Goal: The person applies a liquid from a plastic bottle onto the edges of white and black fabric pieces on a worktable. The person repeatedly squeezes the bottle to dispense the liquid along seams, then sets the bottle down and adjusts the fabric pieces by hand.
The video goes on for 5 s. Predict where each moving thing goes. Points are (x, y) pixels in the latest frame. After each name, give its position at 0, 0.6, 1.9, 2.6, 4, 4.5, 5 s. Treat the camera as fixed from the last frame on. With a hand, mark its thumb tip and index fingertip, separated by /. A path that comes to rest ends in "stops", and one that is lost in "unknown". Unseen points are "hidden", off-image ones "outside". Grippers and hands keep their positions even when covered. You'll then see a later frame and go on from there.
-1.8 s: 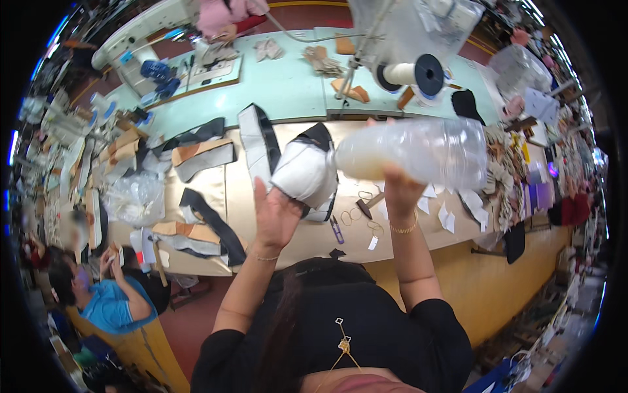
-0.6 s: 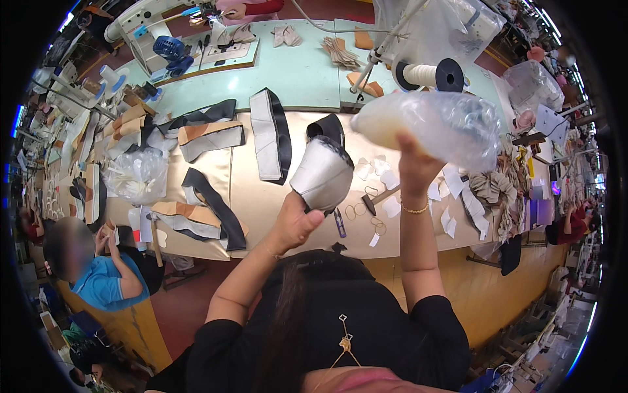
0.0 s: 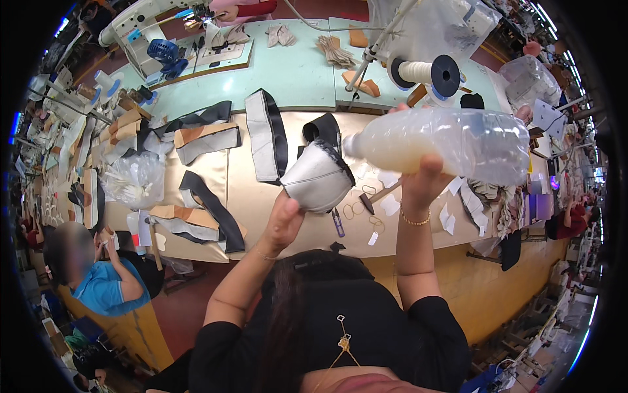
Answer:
translucent plastic glue bottle: (439, 144) (439, 158) (441, 168) (444, 155) (421, 154) (426, 137) (408, 168)
white and black fabric shoe upper: (318, 178) (317, 178) (308, 191) (315, 184) (323, 168) (327, 172) (312, 174)
left hand: (284, 204)/(310, 169) (248, 177)/(308, 162) (333, 241)/(328, 171) (304, 227)/(314, 173) (237, 153)/(333, 143) (249, 160)/(336, 152) (258, 152)/(321, 143)
right hand: (408, 157)/(422, 109) (402, 165)/(419, 128) (405, 178)/(415, 123) (443, 167)/(444, 121) (379, 174)/(395, 121) (376, 144)/(406, 112) (370, 184)/(394, 128)

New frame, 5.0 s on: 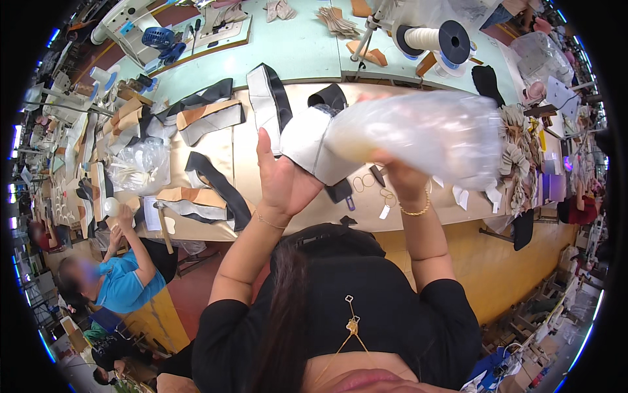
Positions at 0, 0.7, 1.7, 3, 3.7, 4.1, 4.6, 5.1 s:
translucent plastic glue bottle: (417, 136) (447, 115) (411, 92) (428, 110) (453, 120) (413, 127) (432, 138) (447, 146)
left hand: (255, 125)/(322, 112) (244, 137)/(317, 119) (269, 127)/(321, 122) (245, 126)/(315, 114) (254, 129)/(314, 116) (256, 136)/(309, 121) (263, 130)/(316, 119) (255, 129)/(318, 117)
right hand: (375, 154)/(400, 92) (400, 115)/(420, 70) (375, 107)/(396, 83) (371, 126)/(401, 94) (415, 125)/(434, 91) (378, 125)/(397, 97) (394, 144)/(415, 105) (415, 148)/(429, 112)

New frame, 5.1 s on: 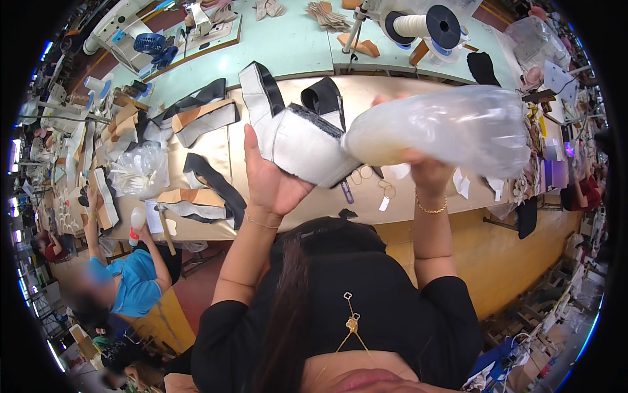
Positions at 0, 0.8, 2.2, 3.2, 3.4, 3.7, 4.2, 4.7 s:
translucent plastic glue bottle: (438, 131) (407, 141) (510, 230) (364, 140) (344, 134) (351, 132) (375, 134) (417, 123)
white and black fabric shoe upper: (310, 146) (310, 139) (505, 104) (448, 99) stops
white and black fabric shoe upper: (325, 100) (325, 100) (325, 100) (353, 116) (342, 115) (281, 115) (279, 195) (313, 259)
left hand: (243, 126)/(306, 110) (258, 127)/(333, 118) (496, 80)/(481, 84) (318, 138)/(316, 143) (307, 142)/(308, 145) (242, 140)/(241, 137) (253, 162)/(272, 142) (301, 175)/(319, 171)
right hand: (403, 134)/(417, 97) (359, 151)/(385, 103) (513, 227)/(517, 227) (375, 130)/(357, 134) (354, 124)/(338, 129) (356, 122)/(343, 127) (383, 123)/(369, 125) (425, 121)/(412, 113)

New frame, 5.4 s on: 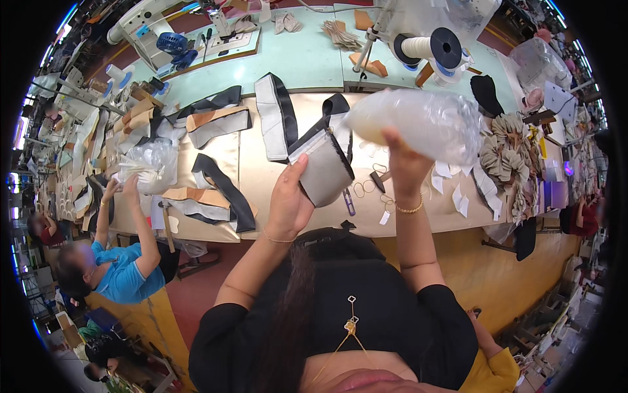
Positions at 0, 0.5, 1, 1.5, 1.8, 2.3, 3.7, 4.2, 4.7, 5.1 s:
translucent plastic glue bottle: (412, 125) (406, 121) (407, 127) (415, 126) (403, 133) (419, 144) (405, 104) (407, 109) (417, 91) (417, 90)
white and black fabric shoe upper: (322, 165) (335, 151) (326, 118) (328, 119) (320, 109) (328, 117) (313, 126) (311, 122) (317, 118) (317, 128)
left hand: (302, 156)/(321, 149) (285, 138)/(332, 131) (265, 124)/(325, 109) (269, 129)/(330, 115) (264, 126)/(331, 116) (260, 130)/(322, 117) (270, 139)/(312, 128) (256, 128)/(319, 116) (255, 131)/(314, 119) (253, 129)/(308, 118)
right hand: (379, 131)/(407, 108) (360, 143)/(375, 118) (356, 165)/(378, 114) (369, 148)/(385, 103) (359, 161)/(374, 116) (384, 127)/(404, 94) (377, 105)/(390, 83) (366, 116)/(387, 94) (378, 95)/(391, 80) (383, 98)/(400, 80)

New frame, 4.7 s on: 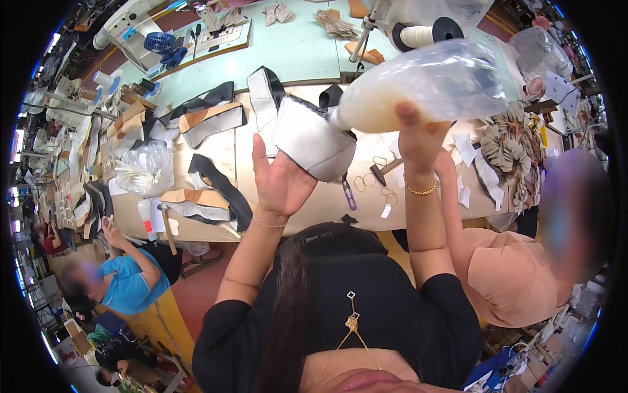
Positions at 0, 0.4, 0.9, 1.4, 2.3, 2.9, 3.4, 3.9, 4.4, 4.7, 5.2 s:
translucent plastic glue bottle: (422, 90) (422, 89) (405, 101) (390, 114) (420, 100) (431, 102) (435, 94) (447, 120) (450, 126) (439, 105) (406, 123)
white and black fabric shoe upper: (314, 140) (313, 147) (313, 146) (310, 134) (309, 121) (320, 134) (318, 139) (320, 147) (310, 138) (321, 145) (316, 140)
left hand: (248, 136)/(311, 118) (246, 133)/(304, 117) (251, 137)/(309, 123) (258, 126)/(329, 118) (241, 119)/(316, 102) (242, 131)/(319, 115) (241, 137)/(313, 120) (236, 129)/(311, 114) (256, 127)/(307, 113) (260, 135)/(317, 120) (258, 127)/(341, 123)
right hand: (380, 95)/(393, 77) (385, 98)/(404, 77) (375, 114)/(392, 90) (354, 133)/(371, 104) (369, 122)/(377, 102) (378, 113)/(400, 86) (390, 96)/(405, 79) (414, 124)/(425, 101) (416, 131)/(437, 103) (394, 111)/(414, 92) (362, 135)/(381, 103)

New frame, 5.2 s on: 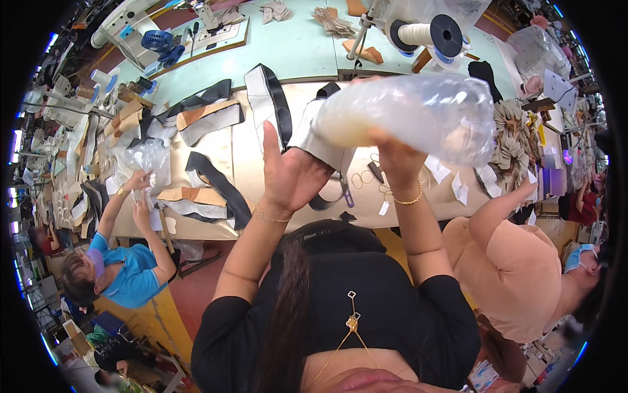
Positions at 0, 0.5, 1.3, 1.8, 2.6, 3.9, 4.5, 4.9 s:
translucent plastic glue bottle: (404, 118) (403, 130) (441, 122) (441, 99) (440, 100) (413, 127) (421, 146) (448, 96)
white and black fabric shoe upper: (314, 136) (308, 124) (322, 132) (329, 138) (319, 140) (315, 135) (310, 126) (320, 135)
left hand: (256, 122)/(339, 118) (248, 118)/(341, 113) (237, 129)/(323, 110) (245, 135)/(326, 121) (267, 136)/(318, 122) (254, 123)/(336, 116) (238, 123)/(313, 101) (240, 133)/(315, 110)
right hand: (360, 130)/(379, 98) (354, 128)/(370, 98) (395, 126)/(426, 93) (389, 110)/(410, 87) (393, 107)/(410, 94) (366, 137)/(384, 105) (384, 138)/(393, 103) (398, 104)/(418, 82)

